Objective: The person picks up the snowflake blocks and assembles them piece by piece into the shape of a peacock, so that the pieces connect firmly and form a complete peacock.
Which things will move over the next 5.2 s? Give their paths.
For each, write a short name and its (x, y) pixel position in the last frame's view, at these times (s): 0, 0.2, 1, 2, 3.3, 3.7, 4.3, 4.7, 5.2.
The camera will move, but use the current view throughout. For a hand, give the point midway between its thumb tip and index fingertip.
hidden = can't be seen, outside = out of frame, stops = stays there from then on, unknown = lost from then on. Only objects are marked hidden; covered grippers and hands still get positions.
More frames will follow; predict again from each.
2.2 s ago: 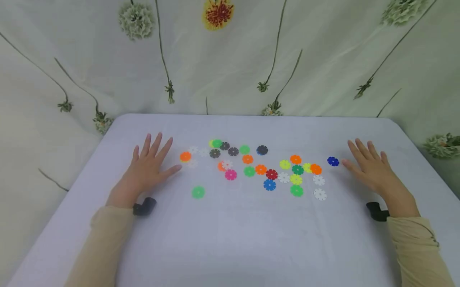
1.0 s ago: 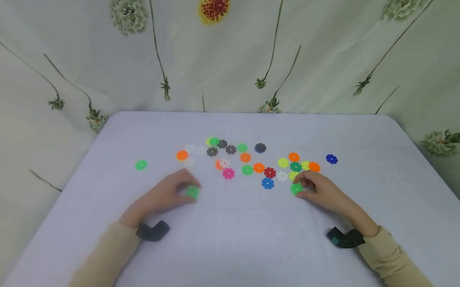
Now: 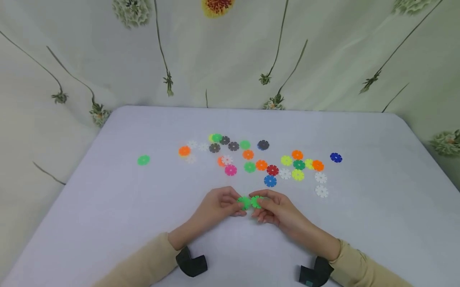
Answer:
light green snowflake block: (244, 203) (245, 203) (239, 198) (241, 199) (240, 197) (240, 198) (239, 197) (237, 196) (236, 189)
light green snowflake block: (256, 203) (257, 202) (249, 197) (248, 208) (240, 208) (239, 211) (241, 210) (241, 208) (237, 200)
white snowflake block: (285, 174) (285, 174) (285, 174) (253, 196) (245, 205) (246, 207) (248, 204) (247, 202) (243, 198)
blue snowflake block: (270, 181) (270, 181) (270, 181) (270, 181) (270, 181) (261, 188) (248, 194) (246, 192) (245, 189)
left hand: (234, 204) (235, 206) (233, 201) (231, 199) (228, 196) (228, 198) (227, 198) (228, 198) (226, 190)
right hand: (245, 198) (245, 198) (258, 179) (244, 197) (259, 181) (253, 191) (240, 198) (238, 196) (263, 173)

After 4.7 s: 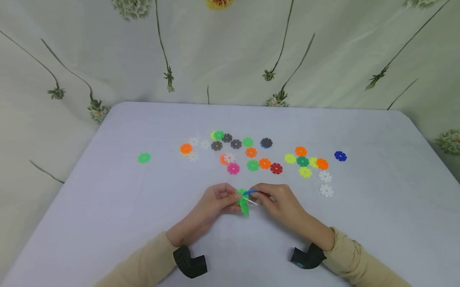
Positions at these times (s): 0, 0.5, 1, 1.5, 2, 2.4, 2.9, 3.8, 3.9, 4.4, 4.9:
light green snowflake block: (241, 195) (240, 189) (241, 197) (240, 201) (240, 194) (241, 197) (241, 207) (239, 195) (239, 194) (236, 187) (234, 185)
light green snowflake block: (244, 208) (240, 200) (238, 209) (237, 214) (239, 206) (240, 208) (233, 217) (243, 205) (244, 204) (242, 196) (242, 192)
white snowflake block: (251, 202) (247, 198) (245, 208) (244, 213) (246, 204) (246, 208) (240, 219) (247, 198) (246, 197) (246, 190) (245, 187)
blue snowflake block: (250, 192) (249, 189) (251, 200) (249, 206) (251, 196) (252, 202) (248, 215) (246, 190) (246, 188) (241, 179) (236, 177)
red snowflake block: (276, 168) (275, 170) (251, 193) (248, 196) (248, 187) (250, 193) (251, 205) (240, 183) (238, 182) (232, 177) (227, 175)
orange snowflake block: (264, 163) (264, 163) (264, 163) (264, 163) (264, 163) (259, 172) (245, 195) (232, 184) (231, 182) (225, 181) (222, 180)
yellow snowflake block: (305, 171) (305, 171) (305, 171) (305, 171) (305, 171) (305, 171) (305, 171) (304, 171) (304, 171) (309, 174) (259, 192)
left hand: (231, 197) (229, 190) (230, 197) (231, 201) (230, 195) (231, 197) (230, 205) (228, 196) (228, 194) (224, 191) (225, 187)
right hand: (241, 196) (266, 172) (244, 193) (240, 198) unknown

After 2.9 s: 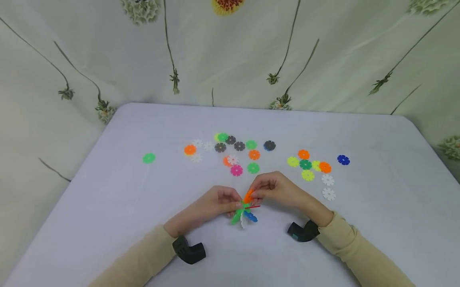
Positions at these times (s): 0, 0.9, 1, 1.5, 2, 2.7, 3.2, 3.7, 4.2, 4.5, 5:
light green snowflake block: (244, 208) (242, 196) (242, 195) (239, 188) (237, 186) (238, 187) (239, 190) (237, 192) (237, 193) (237, 195) (233, 188)
light green snowflake block: (236, 218) (246, 206) (247, 205) (245, 197) (245, 193) (248, 194) (250, 195) (248, 194) (251, 196) (252, 196) (246, 189)
white snowflake block: (243, 220) (250, 199) (250, 198) (249, 191) stops
blue snowflake block: (251, 216) (250, 191) (249, 189) (245, 180) (239, 178) (241, 179) (241, 182) (240, 182) (241, 184) (239, 185) (235, 181)
red snowflake block: (254, 206) (243, 184) (242, 183) (236, 178) (230, 176) (233, 178) (232, 181) (231, 180) (232, 184) (230, 185) (225, 177)
orange snowflake block: (249, 196) (235, 185) (234, 183) (228, 182) (225, 181) (227, 184) (228, 187) (226, 186) (227, 189) (227, 192) (221, 184)
yellow snowflake block: (308, 175) (307, 174) (307, 174) (311, 176) (263, 193) (260, 195) (261, 195) (259, 194) (260, 194) (260, 193) (253, 191)
left hand: (233, 206) (231, 197) (232, 195) (227, 192) (228, 188) (231, 189) (234, 192) (239, 190) (240, 192) (239, 190) (232, 184)
right hand: (242, 195) (286, 171) (293, 173) (300, 177) (256, 193) (246, 200) (246, 200) (244, 200) (245, 201) (243, 199) (316, 187)

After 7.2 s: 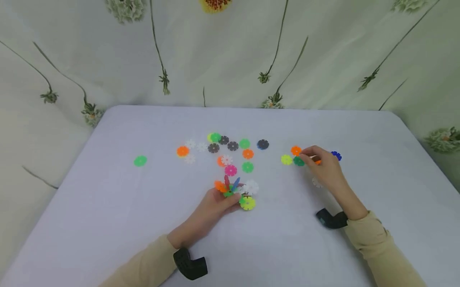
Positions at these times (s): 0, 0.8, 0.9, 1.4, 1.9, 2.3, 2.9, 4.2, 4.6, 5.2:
light green snowflake block: (243, 201) hidden hidden hidden hidden hidden (227, 212) hidden hidden hidden
white snowflake block: (242, 190) (243, 201) (244, 202) hidden hidden hidden (236, 208) (235, 208) (236, 209) (237, 216)
blue snowflake block: (236, 185) (241, 190) (242, 191) (241, 193) (240, 193) (237, 189) (239, 199) (239, 200) (243, 203) (243, 210)
red snowflake block: (227, 182) (234, 185) (234, 186) (235, 189) (235, 188) (231, 184) (239, 188) (241, 193) (244, 191) (246, 198)
orange snowflake block: (220, 187) (225, 186) (226, 186) (226, 189) (226, 189) (222, 185) (230, 186) (231, 185) (236, 187) (241, 193)
yellow snowflake block: (248, 203) (237, 212) (237, 213) (237, 214) (238, 212) (235, 211) (227, 218) (224, 217) (225, 220) (223, 224)
white snowflake block: (252, 187) (251, 203) (251, 204) (251, 206) (251, 204) (245, 203) (243, 216) (239, 217) (241, 221) (240, 229)
orange snowflake block: (318, 162) (257, 187) (255, 188) (254, 190) (252, 190) (248, 187) (251, 201) (251, 204) (254, 207) (256, 218)
white snowflake block: (317, 182) (317, 182) (317, 182) (317, 182) (317, 182) (317, 182) (267, 180) (244, 189) (250, 192) (258, 202)
dark green snowflake block: (298, 161) (298, 161) (298, 161) (298, 161) (298, 161) (298, 161) (298, 161) (298, 161) (298, 161) (252, 180)
left hand: (233, 190) (235, 193) (236, 195) (236, 197) (236, 196) (232, 193) (235, 192) (233, 197) (235, 191) (238, 199)
right hand: (288, 159) (251, 186) (248, 188) (247, 191) (246, 191) (304, 179) (259, 176) (237, 183) (288, 153) (245, 175)

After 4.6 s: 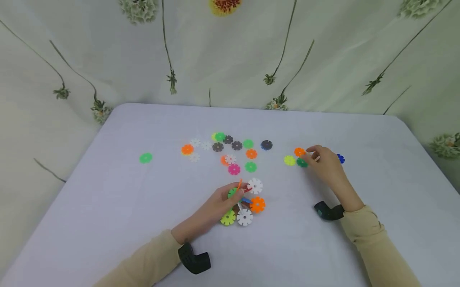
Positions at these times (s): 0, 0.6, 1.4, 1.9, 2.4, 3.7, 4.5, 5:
light green snowflake block: (233, 194) (236, 199) (237, 204) (236, 201) (237, 208) (236, 206) (231, 208) (230, 210)
light green snowflake block: hidden hidden hidden hidden hidden (232, 215) (229, 221) (225, 223)
white snowflake block: (239, 207) (240, 213) (239, 217) (238, 214) (236, 216) (240, 216) (237, 221) (235, 221)
blue snowflake block: (246, 201) (246, 208) (247, 214) (246, 210) (245, 213) (244, 209) (241, 213) (239, 213)
red snowflake block: (247, 190) (249, 197) (250, 202) (251, 203) (250, 206) (246, 199) (243, 202) (240, 204)
orange snowflake block: (239, 185) (245, 191) (245, 195) (245, 191) hidden hidden (235, 197) (233, 198)
yellow snowflake block: (228, 218) (226, 221) (225, 225) (223, 224) (223, 226) (229, 225) (227, 231) (223, 233)
white snowflake block: (244, 217) (243, 224) (241, 230) (240, 228) (239, 230) (244, 226) (242, 231) (240, 232)
orange snowflake block: (257, 205) (258, 215) (257, 221) (256, 219) (255, 220) (257, 214) (254, 217) (252, 218)
white snowflake block: (255, 186) (260, 195) (262, 203) (260, 200) (258, 200) (254, 194) (250, 197) (249, 197)
dark green snowflake block: (302, 162) (257, 178) (252, 186) (250, 184) (249, 186) (242, 183) (241, 188) (241, 190)
orange snowflake block: (300, 151) (300, 151) (300, 151) (300, 151) (271, 164) (246, 173) (242, 176) (242, 178)
yellow snowflake block: (290, 160) (290, 160) (290, 160) (290, 160) hidden (290, 159) (250, 180) (248, 183)
left hand: (238, 189) (241, 197) (242, 204) (242, 195) (242, 198) (239, 190) stops
right hand: (292, 154) (249, 173) (241, 184) (286, 145) (261, 162) (269, 159) (245, 181) (243, 186)

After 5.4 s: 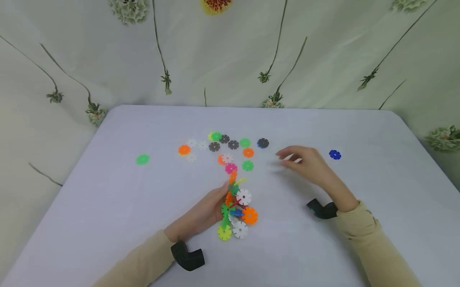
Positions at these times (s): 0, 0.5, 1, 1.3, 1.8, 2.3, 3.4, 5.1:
light green snowflake block: (225, 222) (227, 224) (223, 223) (220, 222) (217, 222) (215, 224) (224, 219) (219, 219)
white snowflake block: (234, 220) (235, 220) (231, 220) (227, 219) (224, 219) (223, 222) (232, 216) (227, 214)
blue snowflake block: (236, 213) (238, 212) (233, 212) (229, 211) (227, 211) (227, 213) (232, 207) (227, 206)
white snowflake block: (240, 230) (243, 229) (238, 230) (233, 230) (229, 230) (227, 231) (238, 224) (233, 223)
orange snowflake block: (249, 216) (251, 214) (247, 214) (242, 215) (237, 215) (236, 217) (243, 208) (238, 206)
white snowflake block: (244, 197) (244, 196) (241, 195) (239, 195) (237, 194) (236, 193) (238, 191) (233, 191)
dark green snowflake block: (234, 189) (230, 188) (228, 188) (227, 187) (227, 187) (227, 190) (224, 184) (219, 184)
orange snowflake block: (233, 177) (231, 177) (228, 177) (228, 175) (229, 176) (229, 178) (226, 173) (220, 172)
yellow snowflake block: (240, 182) (240, 180) (236, 180) (235, 180) (235, 180) (236, 185) (231, 176) (227, 175)
yellow snowflake block: (304, 161) (296, 162) (250, 183) (248, 185) (245, 186) (242, 190) (244, 182) (237, 181)
left hand: (231, 186) (236, 198) (234, 196) (234, 195) (234, 195) (233, 196) (229, 188) (222, 180)

